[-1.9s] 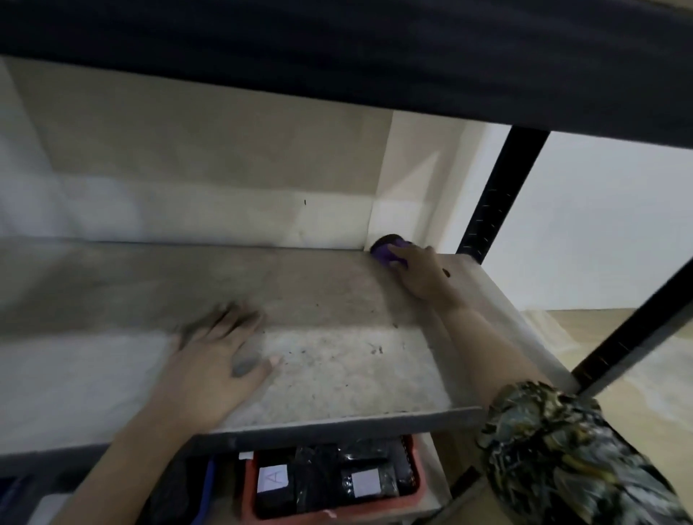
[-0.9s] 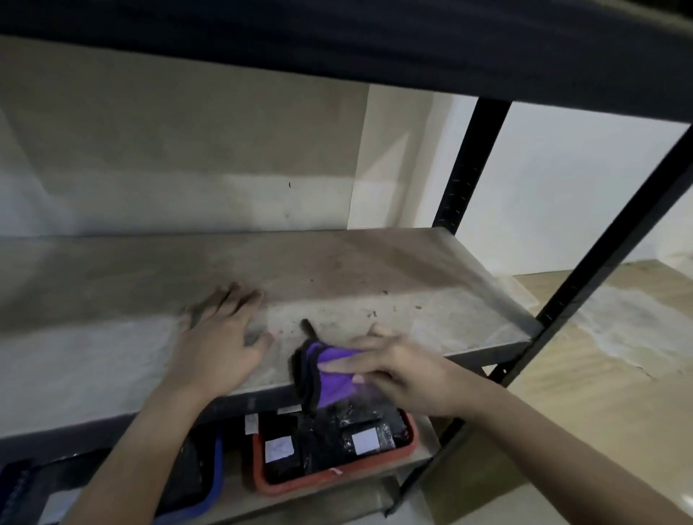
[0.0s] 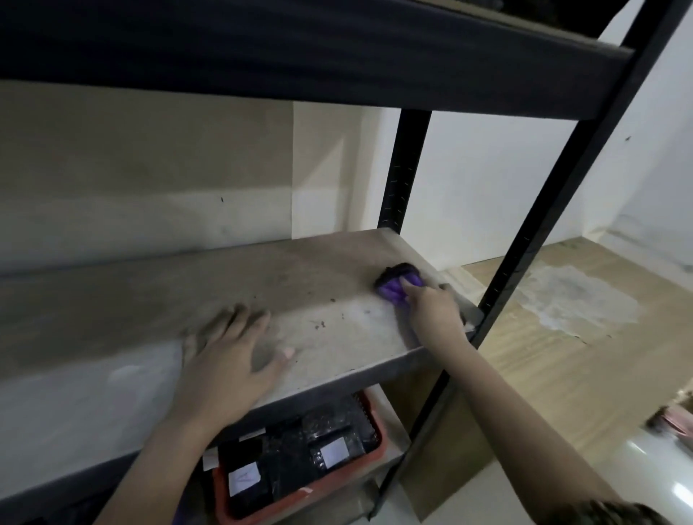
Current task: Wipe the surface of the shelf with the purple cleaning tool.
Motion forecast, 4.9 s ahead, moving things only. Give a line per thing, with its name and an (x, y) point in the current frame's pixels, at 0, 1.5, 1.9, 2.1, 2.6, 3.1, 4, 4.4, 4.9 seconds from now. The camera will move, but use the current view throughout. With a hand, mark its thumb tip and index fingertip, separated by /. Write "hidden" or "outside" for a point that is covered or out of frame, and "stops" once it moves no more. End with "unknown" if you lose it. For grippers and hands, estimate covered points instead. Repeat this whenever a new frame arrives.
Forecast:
purple cleaning cloth with black trim: (400, 285) (272, 247) (404, 242) (428, 237) (376, 278) (403, 252) (398, 273) (363, 236) (290, 275)
right hand: (417, 299)/(402, 277) (279, 252)/(273, 236) (419, 252)/(410, 247) (435, 247)/(433, 234) (386, 286)/(370, 283) (411, 258)/(400, 242) (414, 279)/(403, 252) (366, 244)/(370, 228) (301, 279)/(287, 266)

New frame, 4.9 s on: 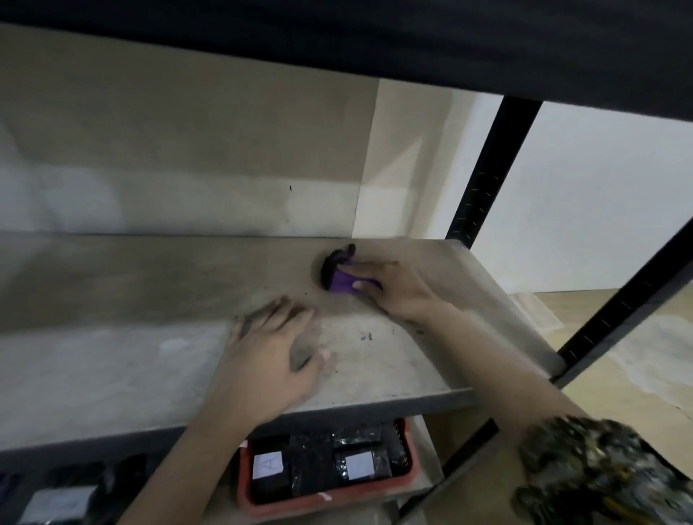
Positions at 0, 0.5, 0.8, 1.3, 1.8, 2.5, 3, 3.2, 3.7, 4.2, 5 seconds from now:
purple cleaning cloth with black trim: (344, 275) (393, 332) (421, 263) (298, 256) (239, 408) (322, 239) (205, 273) (178, 322) (254, 300) (318, 252) (110, 339)
left hand: (327, 347)/(314, 298) (272, 325)/(279, 284) (165, 358)/(173, 303) (146, 365)/(154, 304) (142, 370)/(153, 306) (19, 381)/(71, 308) (41, 377)/(77, 304) (37, 377)/(78, 308) (33, 375)/(78, 308) (40, 368)/(79, 305) (2, 344)/(50, 305)
right hand: (355, 281)/(343, 265) (404, 334)/(387, 314) (427, 263)/(434, 252) (299, 264)/(299, 240) (246, 418)/(224, 380) (318, 245)/(326, 236) (205, 277)/(200, 258) (175, 327)/(167, 306) (256, 282)/(246, 268) (314, 247)/(323, 247) (100, 344)/(91, 323)

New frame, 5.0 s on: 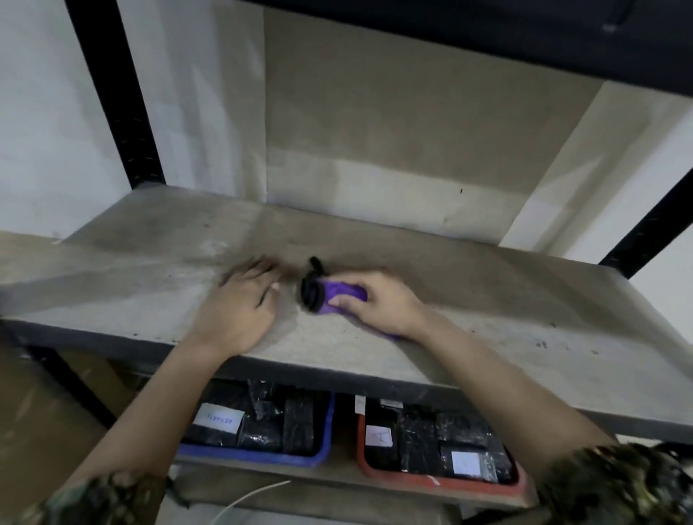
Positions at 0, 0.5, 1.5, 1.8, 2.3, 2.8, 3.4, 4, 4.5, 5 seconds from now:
purple cleaning cloth with black trim: (332, 296) (452, 291) (285, 236) (254, 301) (308, 263) (325, 313) (280, 294) (119, 260) (291, 259) (91, 226)
left hand: (274, 283)/(287, 260) (280, 283)/(287, 260) (202, 279)/(216, 246) (197, 280)/(214, 248) (198, 280)/(214, 248) (262, 268)/(257, 254) (326, 319)/(319, 272) (116, 266)/(128, 233) (316, 267)/(325, 243) (95, 229)/(101, 226)
right hand: (332, 298)/(321, 280) (446, 278)/(437, 283) (283, 237)/(276, 227) (255, 300)/(239, 283) (301, 257)/(300, 257) (348, 271)/(348, 282) (375, 295)/(368, 287) (344, 298)/(341, 283) stops

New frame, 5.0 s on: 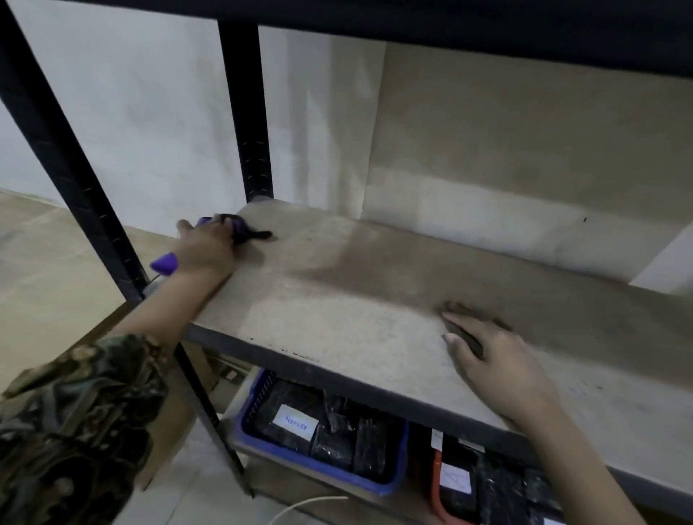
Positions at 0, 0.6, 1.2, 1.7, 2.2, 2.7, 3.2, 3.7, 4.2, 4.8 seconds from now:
purple cleaning cloth with black trim: (215, 235) (406, 248) (276, 216) (425, 278) (280, 240) (370, 239) (242, 213) (277, 268) (215, 227) (232, 251)
left hand: (219, 238)/(223, 235) (428, 258)/(434, 237) (284, 214)/(284, 211) (448, 284)/(457, 259) (292, 242)/(293, 228) (389, 241)/(391, 223) (247, 214)/(250, 209) (304, 280)/(300, 247) (214, 228)/(228, 203) (229, 256)/(238, 236)
right hand: (447, 330)/(442, 308) (446, 325)/(442, 304) (452, 325)/(445, 302) (454, 326)/(446, 306) (452, 324)/(445, 306) (388, 294)/(383, 281) (390, 292)/(386, 272) stops

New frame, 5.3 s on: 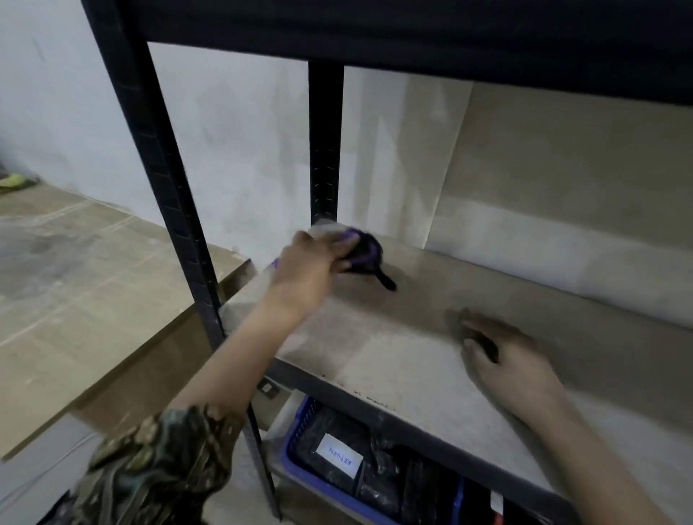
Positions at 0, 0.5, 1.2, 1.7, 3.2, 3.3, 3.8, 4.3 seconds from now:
purple cleaning cloth with black trim: (349, 252) (317, 298) (380, 228) (334, 217) (353, 258) (342, 289) (416, 239) (357, 325)
left hand: (337, 262)/(357, 237) (323, 325)/(277, 270) (319, 323)/(281, 269) (317, 320)/(279, 266) (318, 331)/(281, 275) stops
right hand: (466, 338)/(460, 316) (322, 311)/(296, 280) (379, 223)/(384, 216) (334, 217)/(335, 203) (350, 263)/(348, 257) (342, 292)/(337, 288) (414, 236)/(409, 231) (356, 330)/(348, 310)

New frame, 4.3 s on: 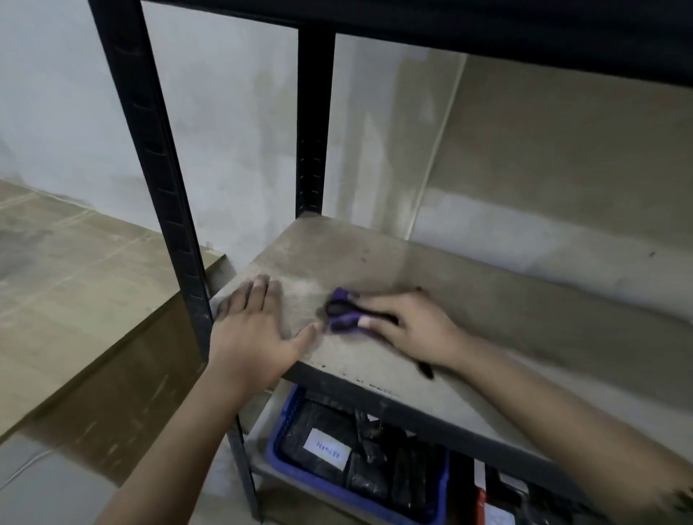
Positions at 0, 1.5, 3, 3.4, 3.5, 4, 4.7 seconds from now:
purple cleaning cloth with black trim: (355, 314) (393, 300) (439, 386) (561, 304) (585, 273) (496, 264) (587, 412)
left hand: (316, 321)/(275, 271) (351, 309)/(342, 270) (354, 309)/(344, 271) (395, 306)/(376, 271) (441, 323)/(416, 283) (454, 337)/(434, 291) (453, 333)/(432, 296)
right hand: (355, 318)/(344, 300) (389, 311)/(380, 291) (429, 401)/(412, 370) (568, 280)/(581, 313) (588, 260)/(595, 285) (493, 262)/(493, 265) (606, 397)/(621, 435)

